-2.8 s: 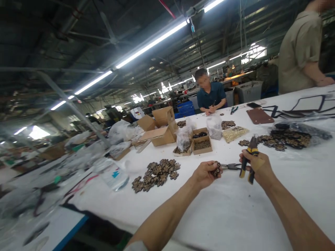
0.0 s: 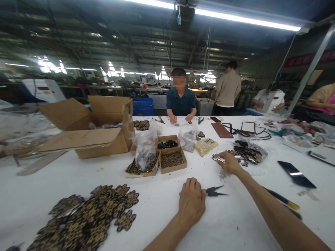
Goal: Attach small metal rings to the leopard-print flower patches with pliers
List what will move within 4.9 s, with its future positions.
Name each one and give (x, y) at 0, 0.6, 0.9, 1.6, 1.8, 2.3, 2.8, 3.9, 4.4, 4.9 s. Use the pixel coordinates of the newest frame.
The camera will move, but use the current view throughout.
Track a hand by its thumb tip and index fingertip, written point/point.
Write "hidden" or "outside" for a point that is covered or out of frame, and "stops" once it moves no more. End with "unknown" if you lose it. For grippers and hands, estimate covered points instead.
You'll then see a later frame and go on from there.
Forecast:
grey round-nose pliers: (210, 191) (210, 191) (210, 191) (210, 191) (210, 191) (210, 191) (210, 191) (210, 191) (210, 191) (214, 197)
leopard-print flower patch: (217, 158) (218, 158) (215, 172) (208, 184) (205, 181) (206, 182) (205, 183) (203, 189) (204, 190) (187, 184)
left hand: (203, 190)/(203, 190) (202, 192)/(202, 193) (201, 187)/(200, 182) (207, 187)/(205, 189) (206, 183)/(203, 186) (206, 184)/(204, 186) (205, 183)/(202, 179) (210, 189)/(210, 189) (207, 191)/(208, 193) (188, 185)/(190, 186)
right hand: (219, 162)/(220, 158) (219, 155)/(218, 154) (214, 174)/(214, 169) (211, 192)/(208, 180) (223, 174)/(222, 169) (230, 182)/(230, 183) (220, 180)/(222, 181) (212, 190)/(214, 189) (213, 191)/(214, 188) (220, 203)/(214, 198)

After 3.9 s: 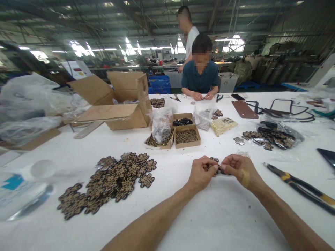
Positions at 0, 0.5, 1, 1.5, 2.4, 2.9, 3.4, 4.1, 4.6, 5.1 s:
grey round-nose pliers: (221, 169) (221, 169) (224, 173) (223, 169) (221, 153) (223, 155) (216, 168) (214, 175) (215, 178) (214, 178)
leopard-print flower patch: (212, 165) (213, 166) (196, 158) (199, 161) (203, 162) (200, 154) (196, 150) (199, 151) (202, 151) (204, 150)
left hand: (219, 166)/(219, 166) (217, 167)/(217, 169) (197, 160)/(199, 161) (202, 162)/(203, 163) (206, 157)/(205, 163) (202, 151)/(201, 153) (198, 147)/(197, 149) (202, 151)/(202, 153) (206, 153)/(206, 155) (206, 155)/(208, 157)
right hand: (222, 167)/(224, 166) (222, 168)/(224, 165) (229, 179)/(223, 174) (232, 172)/(226, 172) (214, 167)/(211, 172) (222, 170)/(210, 162) (221, 192)/(205, 177) (225, 210)/(205, 183) (231, 216)/(206, 190) (232, 218)/(206, 192)

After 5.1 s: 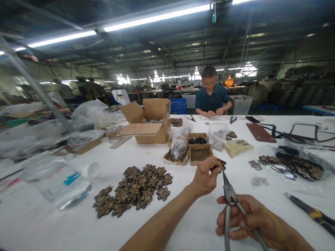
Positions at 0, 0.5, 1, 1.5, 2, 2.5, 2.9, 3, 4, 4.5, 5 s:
grey round-nose pliers: (230, 194) (230, 195) (232, 193) (232, 191) (230, 194) (229, 197) (228, 197) (228, 198) (236, 191) (247, 182) (245, 179)
leopard-print flower patch: (220, 165) (222, 165) (223, 164) (218, 187) (217, 194) stops
left hand: (221, 169)/(223, 172) (221, 170)/(224, 172) (222, 172)/(225, 172) (218, 189)/(223, 184) (225, 172)/(228, 172) (222, 171)/(226, 172) (220, 169)/(224, 172) (221, 169)/(224, 172) (224, 169)/(226, 173) (211, 200)/(215, 202) (208, 199)/(212, 195)
right hand: (246, 230)/(222, 204) (247, 232)/(221, 203) (246, 231)/(223, 204) (244, 226)/(224, 201) (242, 230)/(222, 205) (240, 232)/(221, 207) (240, 234)/(221, 209) (240, 233)/(220, 209) (245, 218)/(228, 198) (254, 207)/(239, 188) (253, 205)/(238, 186)

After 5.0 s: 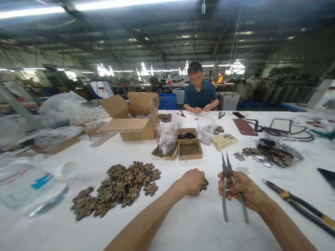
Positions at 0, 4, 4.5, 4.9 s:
grey round-nose pliers: (228, 172) (243, 148) (247, 152) (246, 153)
left hand: (194, 193)/(198, 189) (237, 129)/(233, 133) (238, 139)/(237, 141) (239, 140)/(237, 140)
right hand: (234, 194)/(221, 179) (243, 164)/(235, 151) (249, 171)/(240, 155) (250, 173)/(239, 155)

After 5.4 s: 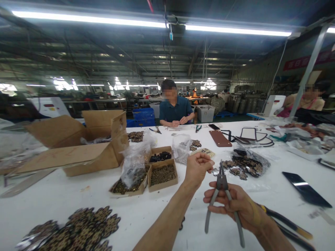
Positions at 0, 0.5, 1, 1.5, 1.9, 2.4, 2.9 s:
grey round-nose pliers: (222, 183) (220, 183) (221, 175) (220, 177) (219, 181) (218, 189) (221, 186)
small metal ring: hidden hidden hidden (214, 156) (215, 159) (214, 163) hidden
left hand: (215, 163)/(210, 160) (217, 161)/(210, 159) (215, 154)/(209, 151) (217, 155)/(211, 151) (217, 160)/(212, 158) (215, 165)/(212, 162) (214, 167)/(212, 162)
right hand: (229, 210)/(214, 186) (230, 214)/(213, 188) (229, 205)/(212, 179) (229, 208)/(211, 183) (229, 214)/(212, 182) (230, 222)/(210, 186) (233, 217)/(215, 185)

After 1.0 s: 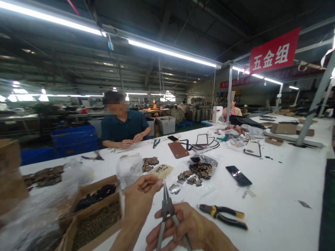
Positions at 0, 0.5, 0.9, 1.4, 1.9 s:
grey round-nose pliers: (167, 207) (166, 211) (166, 216) (165, 228) (166, 224)
small metal ring: hidden (163, 184) (163, 188) (162, 194) hidden
left hand: (162, 182)/(157, 180) (165, 182)/(159, 179) (165, 189)/(159, 187) (164, 196)/(160, 192) (163, 198)/(160, 192)
right hand: (174, 246)/(158, 218) outside/(157, 223) outside/(157, 223) outside/(158, 227) outside/(161, 224)

